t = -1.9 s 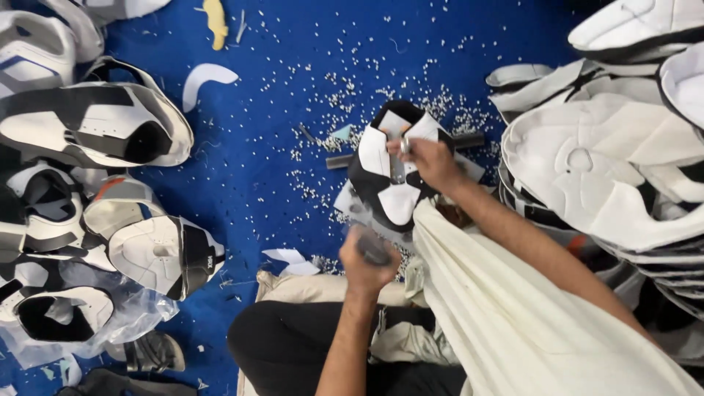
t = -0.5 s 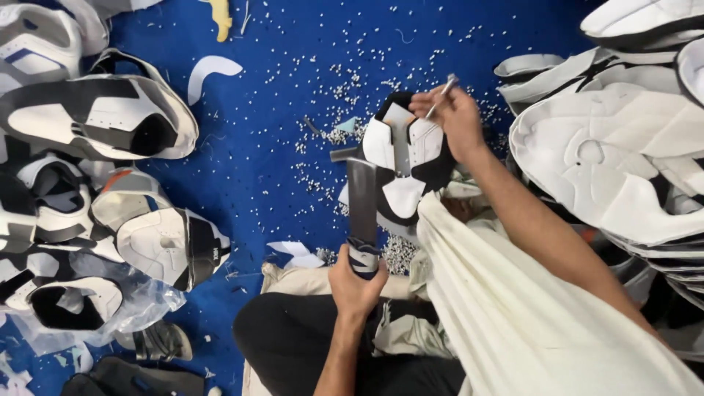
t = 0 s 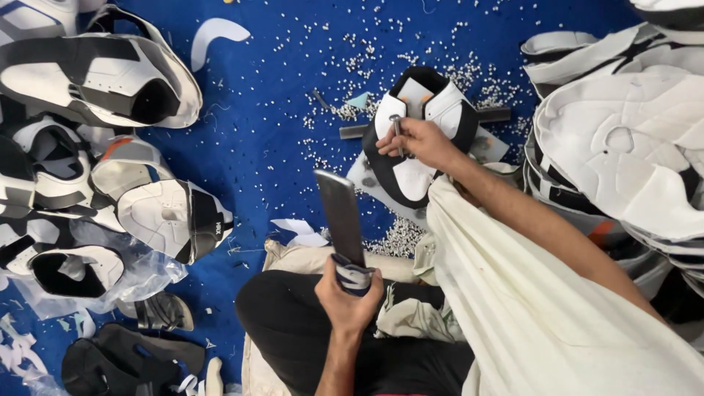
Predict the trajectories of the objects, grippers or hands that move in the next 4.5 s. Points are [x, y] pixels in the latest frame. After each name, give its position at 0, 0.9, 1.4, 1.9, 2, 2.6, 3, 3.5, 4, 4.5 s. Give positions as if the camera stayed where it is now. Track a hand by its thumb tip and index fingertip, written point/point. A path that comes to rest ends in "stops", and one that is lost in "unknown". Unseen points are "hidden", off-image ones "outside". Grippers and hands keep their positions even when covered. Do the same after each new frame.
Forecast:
flat metal striking bar with taped handle: [344, 229] [320, 353] [345, 229] [347, 212] [332, 275] [332, 279] [329, 222] [364, 223] [383, 246] [383, 246]
small metal hole punch: [397, 132] [399, 131] [398, 118] [400, 113] [398, 117] [398, 108] [404, 94] [457, 78] [488, 112] [480, 144]
black and white shoe upper: [418, 137] [418, 137] [418, 137] [418, 137] [418, 137] [418, 137] [418, 137] [418, 137] [419, 123] [100, 161]
white square cutting board: [422, 165] [422, 165] [422, 165] [422, 165] [422, 165] [422, 165] [422, 165] [422, 165] [422, 165] [434, 151]
left hand: [376, 271]/[354, 266] [378, 294]/[337, 278] [386, 262]/[357, 253] [386, 249]/[362, 239] [384, 244]/[356, 234] [380, 234]/[358, 230] [385, 247]/[355, 239] [372, 276]/[345, 264] [404, 134]/[370, 126] [389, 179]/[351, 154]
right hand: [393, 140]/[387, 142] [396, 137]/[391, 139] [396, 123]/[391, 125] [394, 120]/[387, 123] [395, 120]/[389, 122] [396, 107]/[392, 109] [403, 89]/[397, 93] [450, 78]/[441, 85] [483, 124]/[475, 106] [470, 154]/[484, 126]

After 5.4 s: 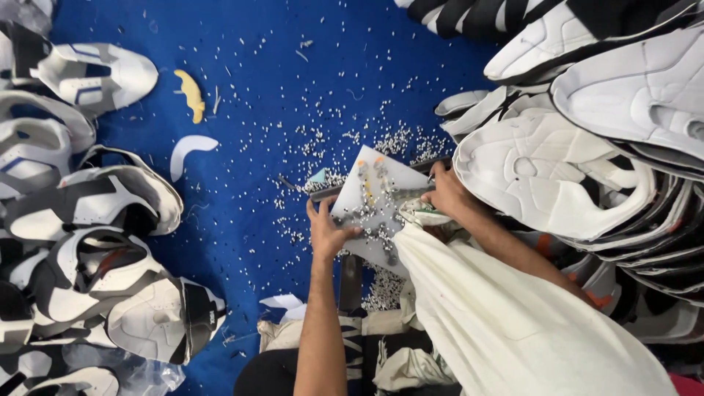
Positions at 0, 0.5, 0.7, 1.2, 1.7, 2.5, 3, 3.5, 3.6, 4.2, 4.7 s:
flat metal striking bar with taped handle: [351, 299] [351, 299] [351, 299] [351, 299] [351, 299] [351, 299] [351, 299] [351, 299] [351, 299] [351, 299] [331, 315]
small metal hole punch: hidden hidden [432, 186] [530, 60] hidden hidden [388, 166] [378, 176] [377, 178] [369, 187] [366, 197]
black and white shoe upper: hidden hidden hidden [572, 19] [342, 180] [348, 212] [345, 192] [357, 190] [362, 193] [357, 202] [357, 202]
white square cutting board: [385, 207] [382, 214] [382, 217] [380, 222] [354, 225] stops
long dark metal strip: [380, 180] [377, 183] [377, 183] [378, 182] [372, 184] [359, 189] stops
stack of cream-lined shoe uppers: [556, 178] [556, 178] [556, 178] [556, 178] [556, 178] [550, 125] [512, 147] stops
left hand: [360, 231]/[335, 198] [366, 222]/[332, 192] [368, 222]/[331, 193] [368, 221]/[331, 192] [356, 224]/[327, 202] [352, 250]/[323, 216] [329, 197]/[331, 173] [360, 241]/[368, 224] [362, 239]/[372, 222] [359, 333]/[330, 301] [361, 356]/[328, 324]
right hand: [422, 198]/[436, 172] [423, 204]/[429, 180] [426, 191]/[421, 168] [523, 66]/[542, 55] [360, 208]/[368, 202] [447, 97]/[446, 92] [374, 205]/[355, 165] [407, 224]/[384, 207] [406, 225]/[386, 207] [368, 195]/[366, 194] [367, 199]/[363, 202]

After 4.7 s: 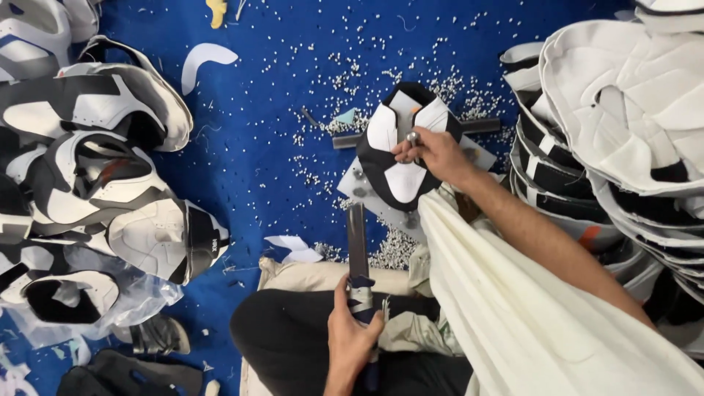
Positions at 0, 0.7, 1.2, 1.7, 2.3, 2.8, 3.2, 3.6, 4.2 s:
flat metal striking bar with taped handle: [359, 264] [381, 207] [389, 218] [355, 295] [391, 204] [366, 283] [318, 225] [379, 209] [366, 241]
small metal hole punch: [412, 142] [431, 121] [414, 160] [422, 129] [415, 149] [424, 124] [439, 88] [476, 84] [417, 170]
left hand: [380, 309]/[348, 270] [397, 255]/[378, 244] [392, 240]/[376, 242] [395, 237]/[381, 235] [403, 236]/[381, 216] [400, 238]/[381, 232] [401, 257]/[377, 258] [391, 254]/[370, 241] [375, 270]/[343, 254]
right hand: [413, 144]/[407, 147] [419, 128]/[414, 134] [417, 151]/[409, 142] [419, 129]/[413, 129] [417, 136]/[409, 131] [420, 123]/[415, 123] [436, 85]/[430, 91] [466, 88]/[458, 93] [413, 176]/[412, 185]

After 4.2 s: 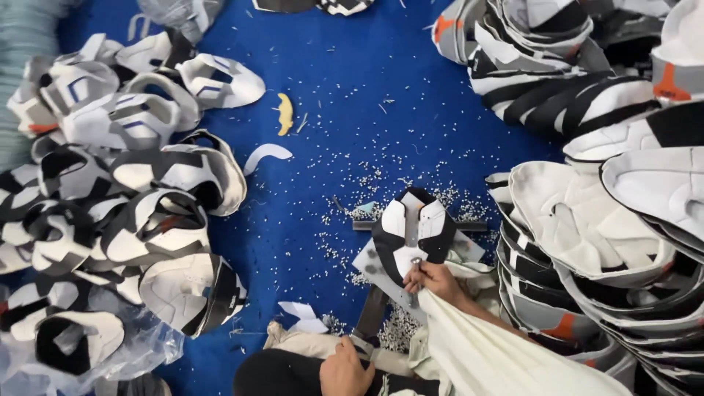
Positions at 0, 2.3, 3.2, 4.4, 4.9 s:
small metal hole punch: [417, 270] [420, 271] [447, 233] [470, 230] [411, 247]
left hand: [374, 364]/[345, 343] [263, 375]/[250, 365] [329, 338]/[303, 313] [381, 255]/[363, 240] [382, 265]/[360, 240]
right hand: [413, 274]/[412, 282] [415, 277]/[411, 281] [440, 241]/[436, 237] [450, 239]/[477, 227] [412, 249]/[407, 250]

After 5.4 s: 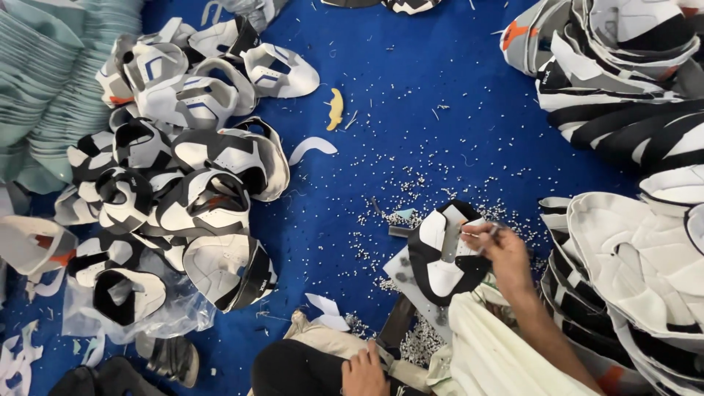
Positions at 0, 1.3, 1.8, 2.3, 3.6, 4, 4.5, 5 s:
flat metal striking bar with taped handle: [394, 330] [401, 335] [383, 285] [395, 280] [384, 279] [399, 261] [396, 257] [392, 297]
small metal hole punch: [489, 236] [435, 233] [430, 232] [443, 220] [438, 214] [444, 209] [442, 205] [461, 211]
left hand: [381, 371]/[368, 336] [405, 373]/[407, 352] [407, 338]/[380, 296] [405, 321]/[387, 312] [414, 309]/[393, 296] [410, 312]/[391, 302] [406, 312]/[389, 300] [392, 348]/[370, 321]
right hand: [483, 233]/[476, 230] [430, 234]/[428, 232] [430, 237]/[421, 233] [438, 219]/[435, 223] [435, 213]/[431, 216] [441, 210]/[435, 211] [438, 205]/[433, 208] [467, 205]/[460, 206]

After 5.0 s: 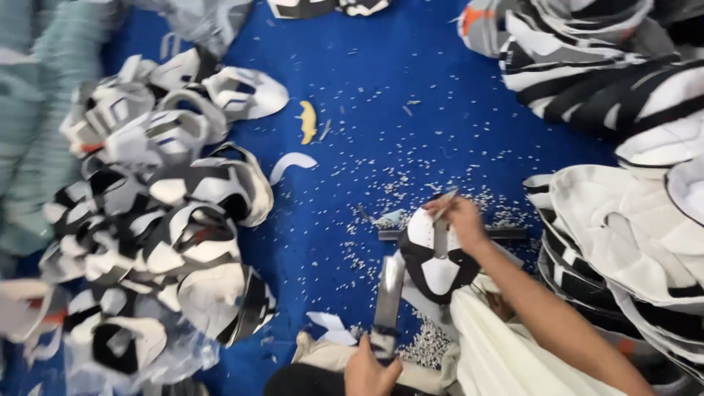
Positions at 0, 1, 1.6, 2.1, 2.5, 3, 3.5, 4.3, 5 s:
flat metal striking bar with taped handle: [387, 308] [384, 327] [384, 327] [384, 327] [384, 327] [384, 327] [384, 327] [379, 342] [375, 352]
small metal hole punch: [444, 207] [566, 240] [651, 265] [524, 274] [447, 280] [464, 245] [462, 244] [464, 259] [435, 242]
black and white shoe upper: hidden [653, 197] [653, 197] [627, 177] [482, 212] [459, 210] [417, 234] [429, 234] [426, 230]
left hand: [397, 358]/[372, 333] [336, 285]/[332, 275] [377, 325]/[373, 318] [406, 335]/[402, 324] [420, 252]/[401, 234] [414, 247]/[415, 244] [383, 256]/[393, 231] [414, 295]/[430, 272] [387, 384]/[364, 344]
right hand: [449, 200]/[442, 202] [541, 227]/[533, 222] [621, 234]/[639, 211] [612, 296]/[583, 267] [440, 282]/[434, 280] [470, 244]/[461, 240] [443, 254]/[441, 214] [467, 266]/[451, 251] [431, 241]/[429, 243]

